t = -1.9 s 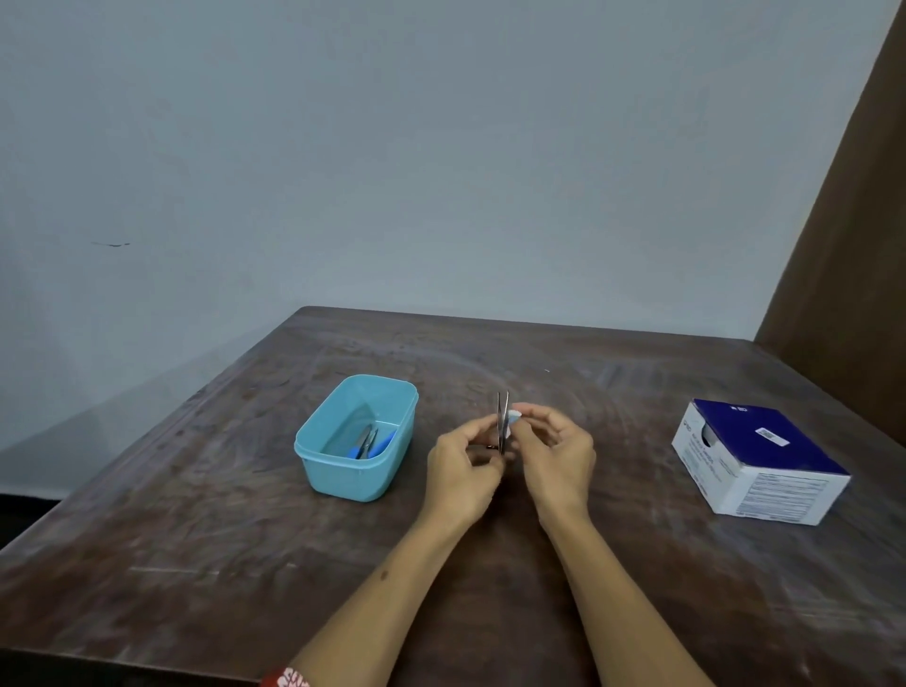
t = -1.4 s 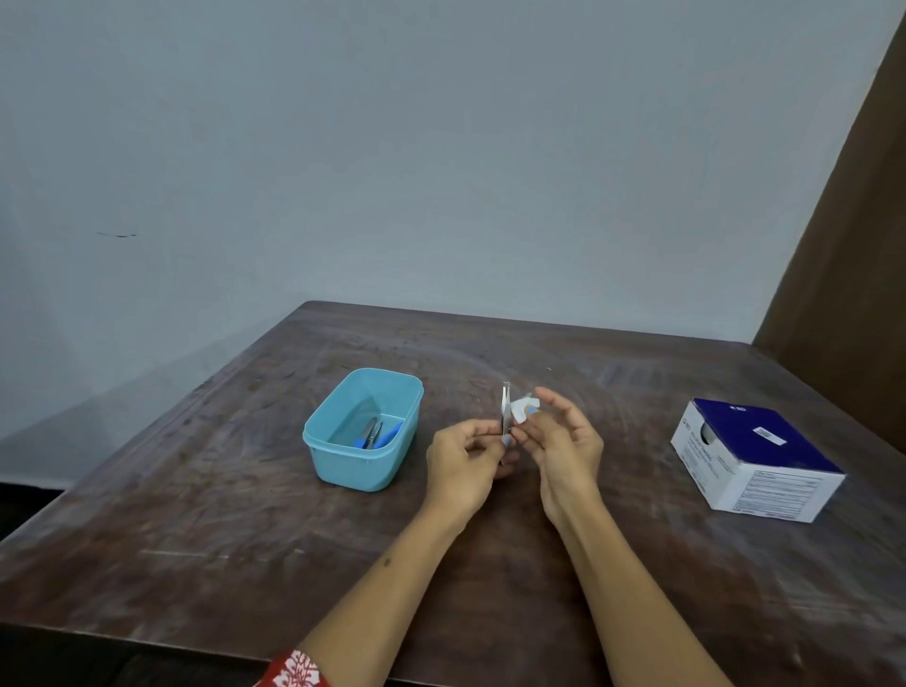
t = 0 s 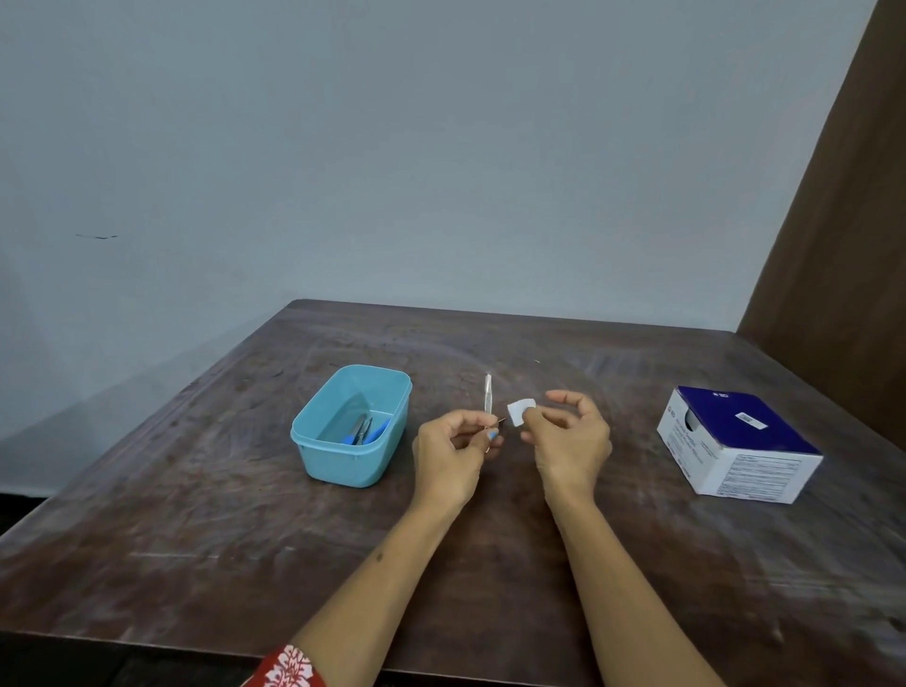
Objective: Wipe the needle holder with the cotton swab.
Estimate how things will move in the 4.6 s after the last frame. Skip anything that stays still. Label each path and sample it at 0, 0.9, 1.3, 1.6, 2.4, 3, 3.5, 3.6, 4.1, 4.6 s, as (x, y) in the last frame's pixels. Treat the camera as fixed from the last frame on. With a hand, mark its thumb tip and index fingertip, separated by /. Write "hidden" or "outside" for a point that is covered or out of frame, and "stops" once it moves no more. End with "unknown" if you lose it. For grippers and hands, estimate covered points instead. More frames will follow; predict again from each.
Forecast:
white cotton swab pad: (521, 411) (485, 406) (490, 403) (500, 396) (503, 391) (502, 392) (501, 395) (491, 403) (500, 396) (488, 403)
right hand: (530, 412)/(544, 399) (482, 414)/(486, 402) (485, 410)/(487, 407) (493, 401)/(495, 396) (499, 400)/(500, 396) (495, 401)/(496, 399) (493, 405)/(494, 404) (484, 412)/(483, 415) (492, 405)/(494, 393) (487, 410)/(487, 408)

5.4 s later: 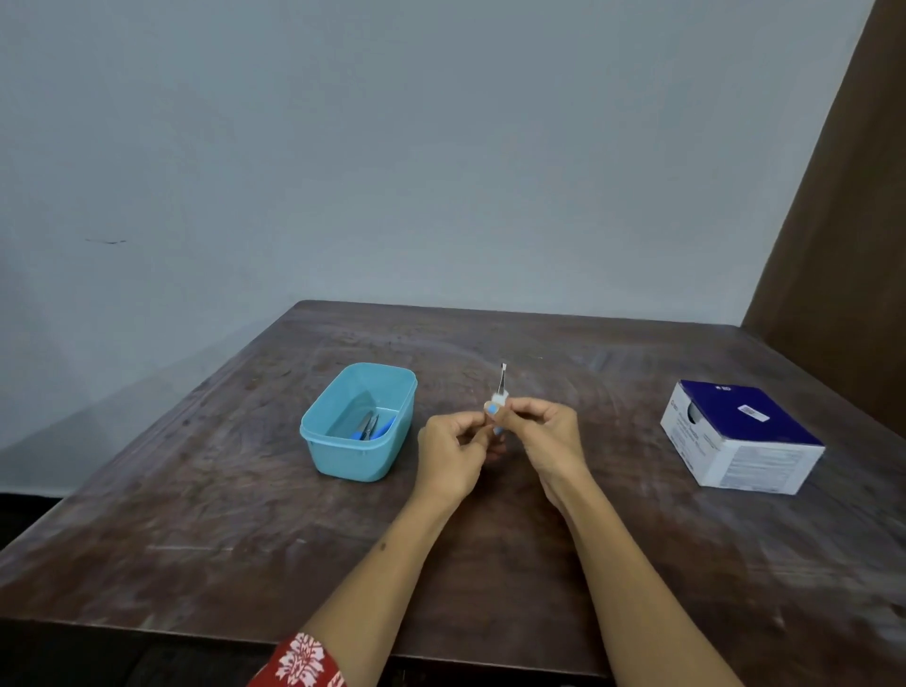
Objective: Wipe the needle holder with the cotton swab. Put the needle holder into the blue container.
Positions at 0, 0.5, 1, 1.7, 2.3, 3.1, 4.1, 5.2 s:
long metal tweezer-like tool (needle holder): (500, 394) (508, 409) (506, 404) (511, 398) (506, 403) (507, 404) (412, 361) (369, 422)
white cotton swab pad: (497, 402) (513, 388) (506, 393) (514, 386) (509, 389) (511, 387) (498, 411) (526, 392)
left hand: (493, 429)/(502, 418) (506, 436)/(509, 426) (498, 432)/(504, 421) (508, 438)/(511, 432) (501, 432)/(509, 425) (500, 432)/(507, 426) (403, 333)/(408, 337) (462, 379)/(452, 394)
right hand: (488, 405)/(488, 411) (504, 393)/(506, 395) (496, 399)/(498, 400) (502, 391)/(503, 391) (497, 397)/(499, 400) (500, 394)/(500, 396) (494, 410)/(495, 408) (529, 391)/(532, 383)

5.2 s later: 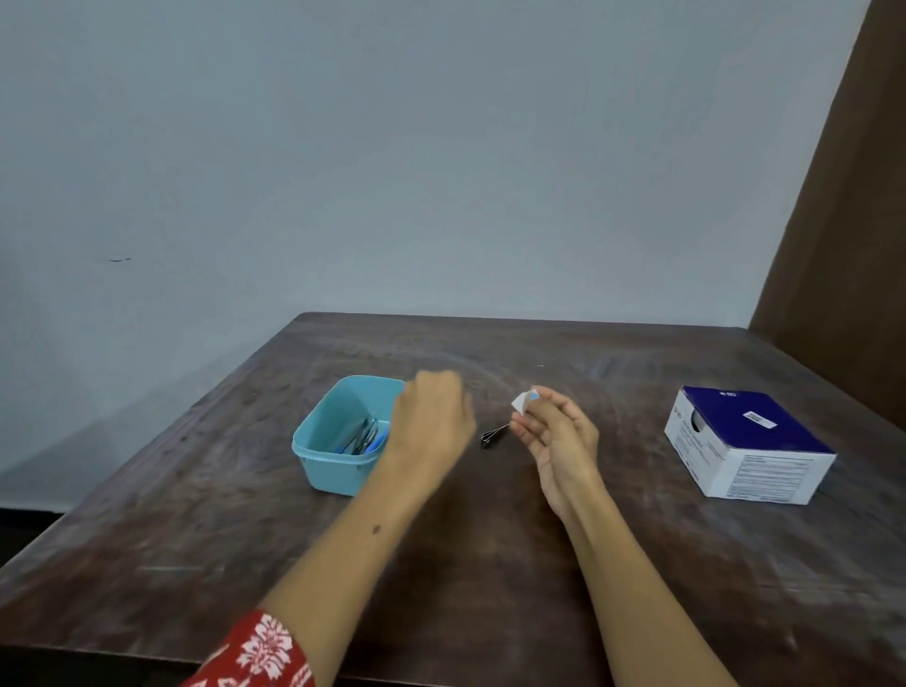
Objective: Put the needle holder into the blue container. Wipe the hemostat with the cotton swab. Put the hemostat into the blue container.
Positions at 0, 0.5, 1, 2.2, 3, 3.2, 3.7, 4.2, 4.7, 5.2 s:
white cotton swab pad: (524, 401) (524, 407) (496, 402) (502, 400) (496, 414) (495, 418) (492, 426) (505, 412) (514, 419) (691, 558)
short metal clipper-like tool (hemostat): (494, 435) (495, 425) (489, 411) (496, 419) (492, 419) (492, 419) (489, 420) (378, 343) hidden hidden
left hand: (458, 389)/(448, 404) (483, 423)/(491, 418) (487, 425)/(483, 415) (496, 432)/(498, 414) (490, 414)/(489, 408) (490, 412)/(490, 406) (486, 408)/(489, 399) (386, 327)/(389, 346) (375, 415)/(352, 408) (679, 576)/(708, 543)
right hand: (526, 399)/(529, 391) (522, 415)/(533, 393) (515, 411)/(498, 400) (501, 408)/(501, 405) (486, 428)/(482, 424) (488, 426)/(487, 422) (495, 431)/(487, 423) (508, 421)/(502, 411) (514, 424)/(509, 412) (670, 567)/(676, 550)

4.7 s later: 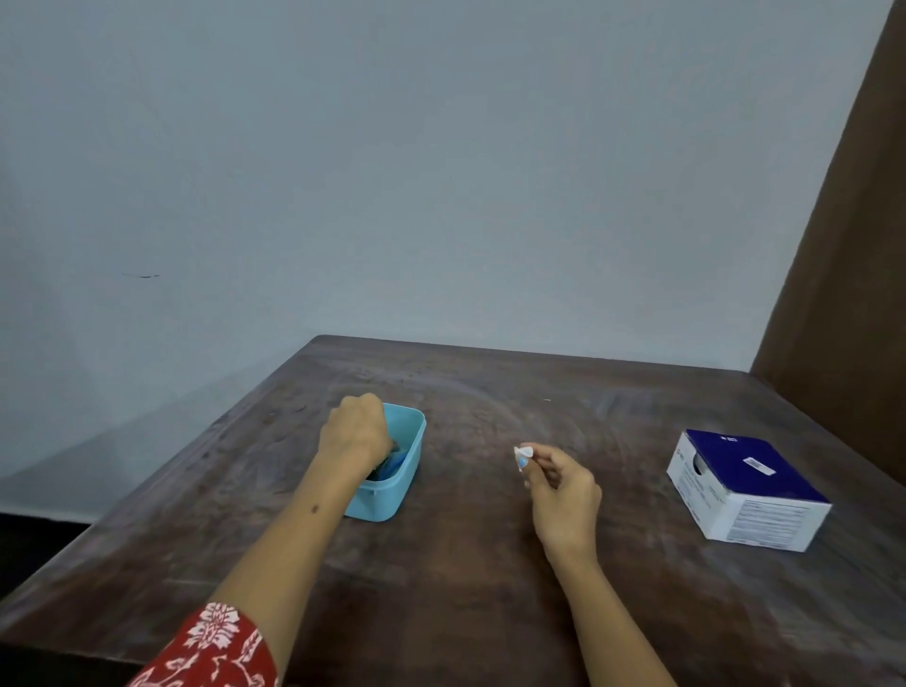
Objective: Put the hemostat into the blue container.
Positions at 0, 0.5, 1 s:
white cotton swab pad: (524, 453) (692, 599) hidden
left hand: (391, 442)/(370, 434) (682, 616)/(709, 585) outside
right hand: (523, 458)/(519, 446) (672, 607)/(678, 591) outside

